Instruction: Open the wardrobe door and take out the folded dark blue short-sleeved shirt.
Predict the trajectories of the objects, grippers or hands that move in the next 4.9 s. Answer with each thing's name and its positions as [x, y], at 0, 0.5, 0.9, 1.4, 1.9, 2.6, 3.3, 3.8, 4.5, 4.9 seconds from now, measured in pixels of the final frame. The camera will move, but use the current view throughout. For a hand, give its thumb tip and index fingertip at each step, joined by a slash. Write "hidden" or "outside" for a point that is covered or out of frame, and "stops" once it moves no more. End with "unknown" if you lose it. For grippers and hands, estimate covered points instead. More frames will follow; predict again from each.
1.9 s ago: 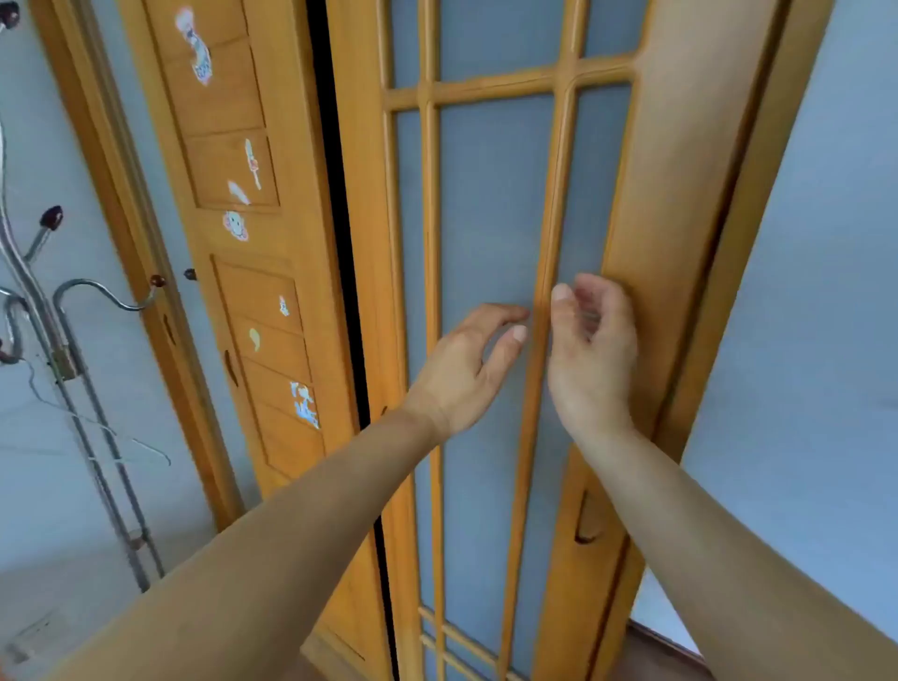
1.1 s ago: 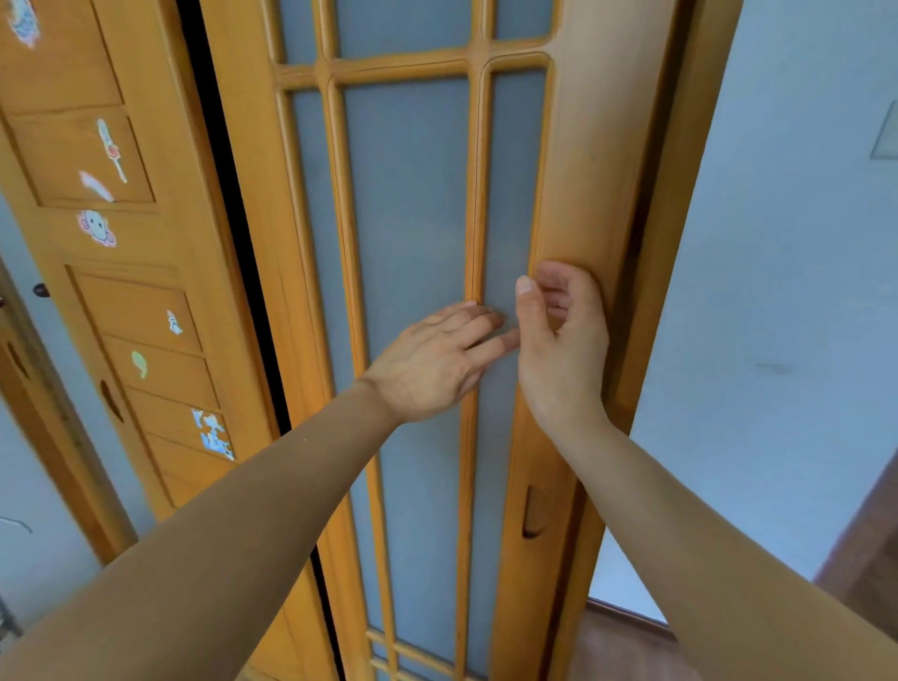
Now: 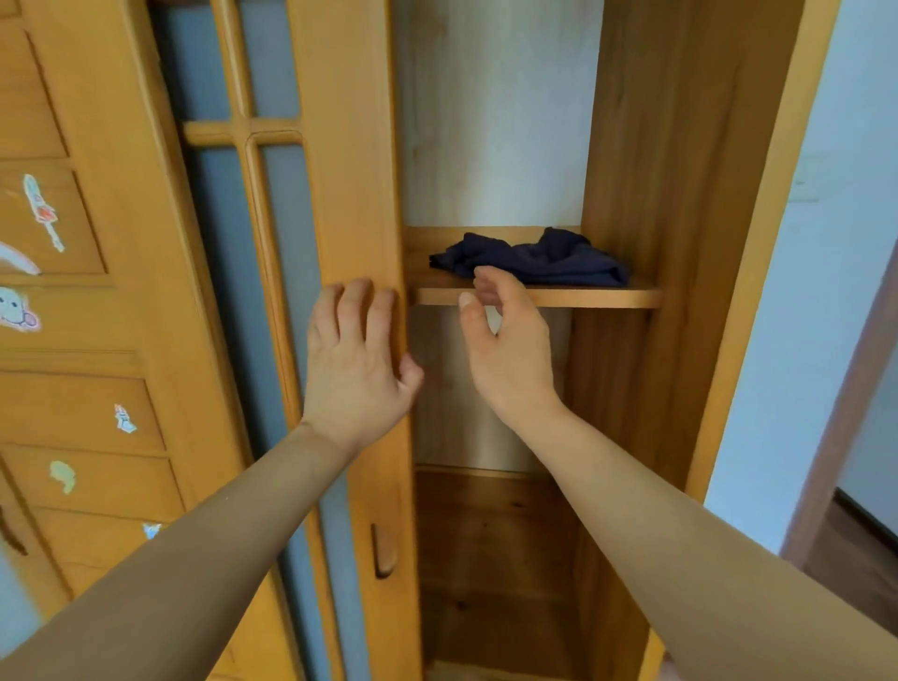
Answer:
wooden sliding wardrobe door with frosted glass: [288, 337] [273, 335] [260, 263] [260, 263] [260, 263] [264, 288] [273, 286] [331, 283] [412, 289] [437, 278]
dark blue short-sleeved shirt: [540, 261] [540, 261] [541, 252] [504, 291] [484, 332] [466, 365] [495, 432] [513, 412] [593, 425] [607, 401]
left hand: [405, 356]/[378, 294] [376, 335]/[374, 270] [491, 271]/[501, 237] [492, 238]/[471, 278] [437, 303]/[450, 281] [374, 268]/[292, 202] [469, 348]/[464, 287] [496, 334]/[497, 271] [585, 345]/[578, 255] [604, 314]/[631, 263]
right hand: [467, 291]/[475, 260] [462, 278]/[467, 246] [512, 256]/[525, 242] [536, 219]/[559, 232] [520, 268]/[542, 264] [455, 264]/[445, 232] [512, 293]/[480, 252] [550, 297]/[532, 262] [642, 284]/[623, 267] [682, 276]/[668, 265]

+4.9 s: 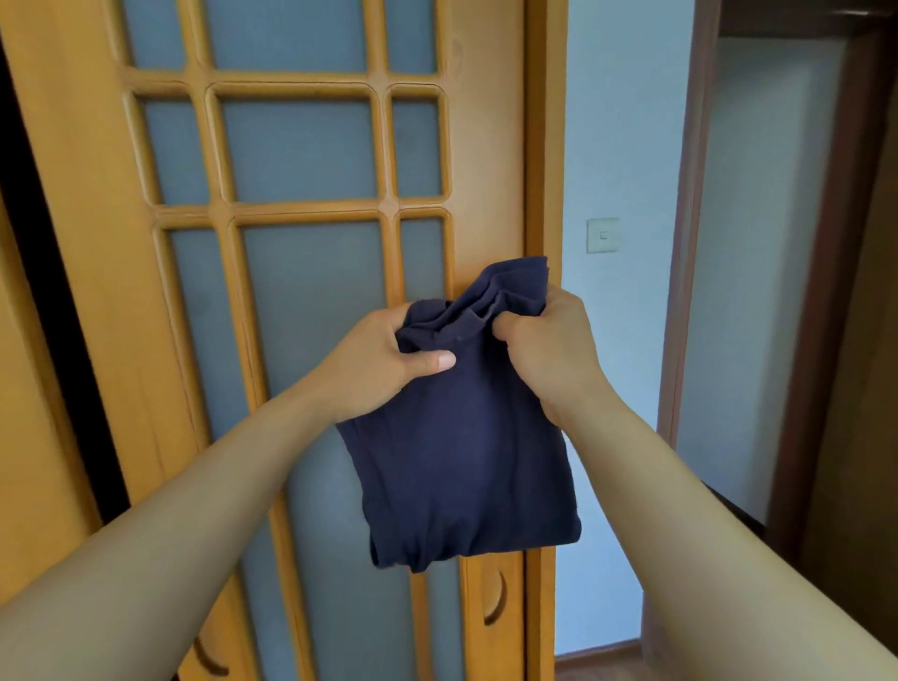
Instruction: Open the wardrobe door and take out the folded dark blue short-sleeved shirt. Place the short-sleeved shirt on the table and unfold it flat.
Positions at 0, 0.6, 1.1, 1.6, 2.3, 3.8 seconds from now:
dark blue short-sleeved shirt: [463, 428] [773, 441] outside outside outside hidden
left hand: [453, 358]/[465, 318] [808, 368]/[815, 328] outside outside unknown
right hand: [503, 324]/[493, 316] [876, 356]/[887, 347] outside outside unknown

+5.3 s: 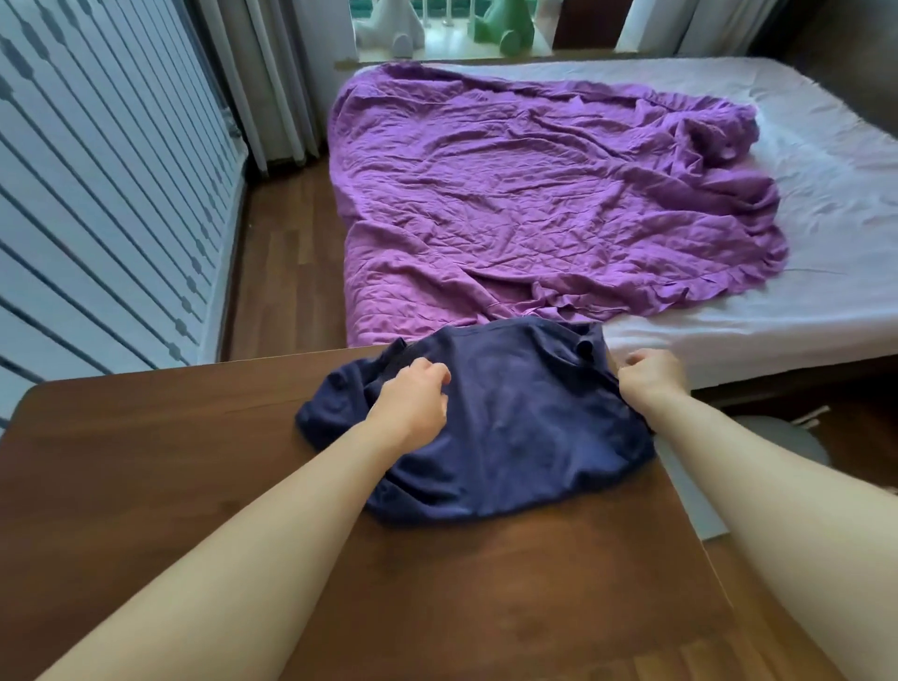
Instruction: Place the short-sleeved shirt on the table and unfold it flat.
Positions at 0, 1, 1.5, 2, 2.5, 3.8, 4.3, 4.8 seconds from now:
dark blue short-sleeved shirt: [491, 421] [461, 414] [464, 416] [500, 518] [506, 547] [486, 488] stops
left hand: [442, 392]/[445, 376] [385, 369]/[375, 354] [374, 377]/[385, 358] [399, 631]/[464, 599] [397, 578]/[424, 534] [434, 407]/[408, 367] [476, 456]/[441, 398] [850, 677]/[778, 547]
right hand: [623, 374]/[611, 376] [535, 352]/[535, 337] [538, 363]/[523, 359] [665, 576]/[614, 544] [601, 539]/[585, 501] [501, 394]/[512, 350] [563, 446]/[566, 400] outside

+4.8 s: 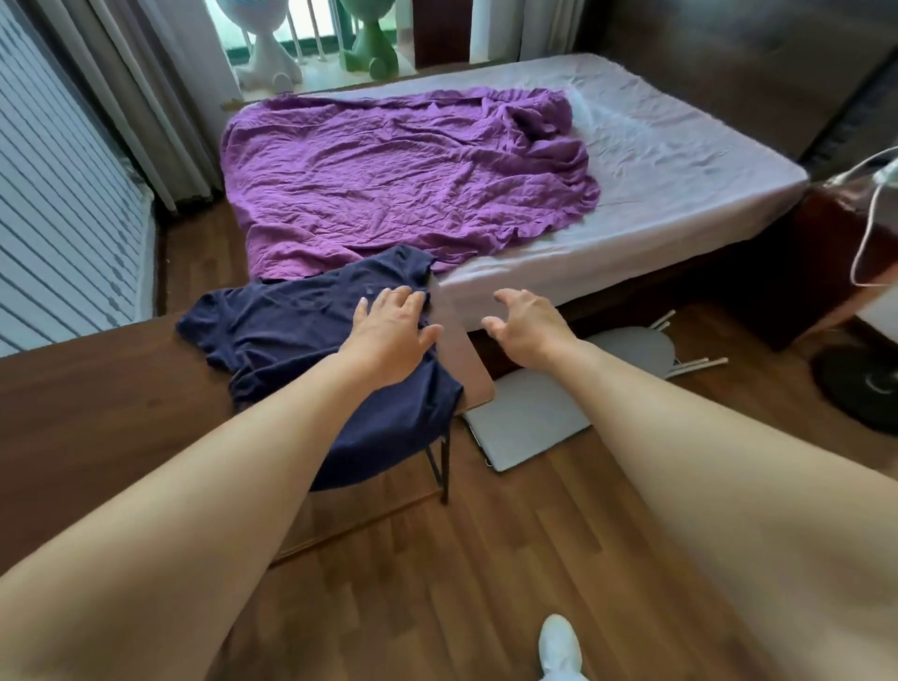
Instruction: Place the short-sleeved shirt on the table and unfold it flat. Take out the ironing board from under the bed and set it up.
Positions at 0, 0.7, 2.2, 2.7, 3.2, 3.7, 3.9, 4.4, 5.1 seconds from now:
gray folding ironing board: [561, 397] [561, 397] [581, 390] [580, 385] [582, 386] [585, 385] [586, 388] [584, 374] [601, 313]
left hand: [438, 322]/[419, 286] [643, 303]/[621, 283] [555, 401]/[545, 389] [556, 405]/[549, 390] [552, 418]/[559, 397] [562, 408]/[567, 395] [566, 404]/[570, 397] [570, 388]/[571, 383] [574, 337]/[578, 327]
right hand: [484, 315]/[497, 290] [671, 306]/[673, 291] [570, 413]/[569, 423] [569, 405]/[570, 407] [574, 396]/[579, 394] [583, 390]/[589, 387] [583, 388]/[588, 385] [588, 372]/[591, 370] [612, 318]/[613, 310]

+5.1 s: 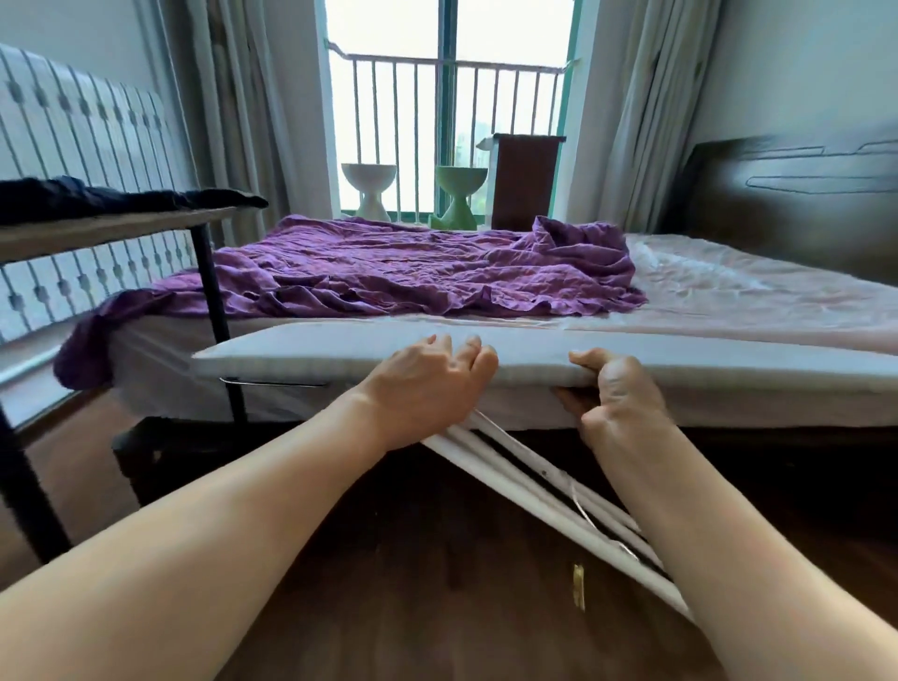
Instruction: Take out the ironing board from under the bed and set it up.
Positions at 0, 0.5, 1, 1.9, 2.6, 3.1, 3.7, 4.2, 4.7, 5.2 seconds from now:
gray folding ironing board: [547, 358] [558, 154] [556, 156] [574, 78] [534, 140] [520, 181] [526, 194] [529, 195] [543, 192] [535, 188]
left hand: [449, 366]/[469, 350] [457, 145]/[473, 133] [462, 105]/[485, 97] [421, 191]/[448, 137] [453, 94]/[462, 93] [444, 143]/[448, 163] [433, 203]/[451, 196] [445, 194]/[459, 187] [472, 199]/[490, 190] [445, 178]/[449, 181]
right hand: [559, 355]/[569, 347] [590, 117]/[608, 121] [587, 120]/[597, 115] [644, 6]/[649, 11] [575, 87]/[576, 91] [551, 145]/[558, 141] [564, 174]/[570, 174] [645, 170]/[606, 193] [643, 174]/[625, 218] [502, 200]/[508, 171]

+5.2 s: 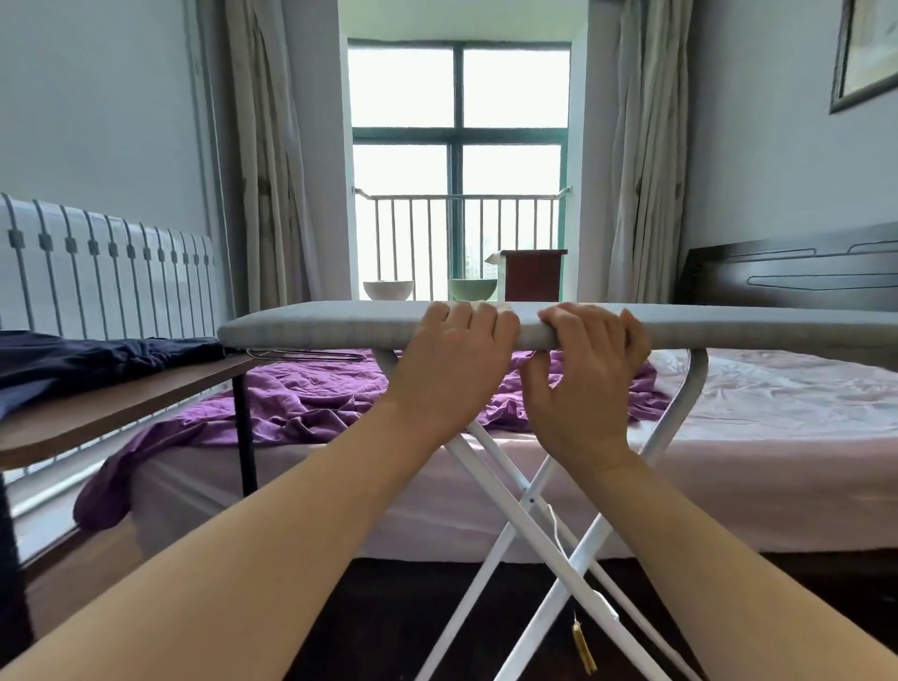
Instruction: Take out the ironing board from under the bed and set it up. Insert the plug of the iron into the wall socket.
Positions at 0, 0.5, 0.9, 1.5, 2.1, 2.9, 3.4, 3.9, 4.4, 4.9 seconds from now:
gray folding ironing board: [561, 324] [554, 325] [602, 302] [602, 302] [602, 302] [602, 302] [602, 302] [602, 302] hidden hidden
left hand: [483, 333]/[484, 331] [495, 334]/[484, 318] [451, 251]/[454, 237] [433, 133]/[446, 115] outside outside outside outside outside outside
right hand: [537, 348]/[539, 321] [525, 304]/[516, 324] [469, 253]/[478, 232] [498, 112]/[519, 120] outside outside outside outside outside outside

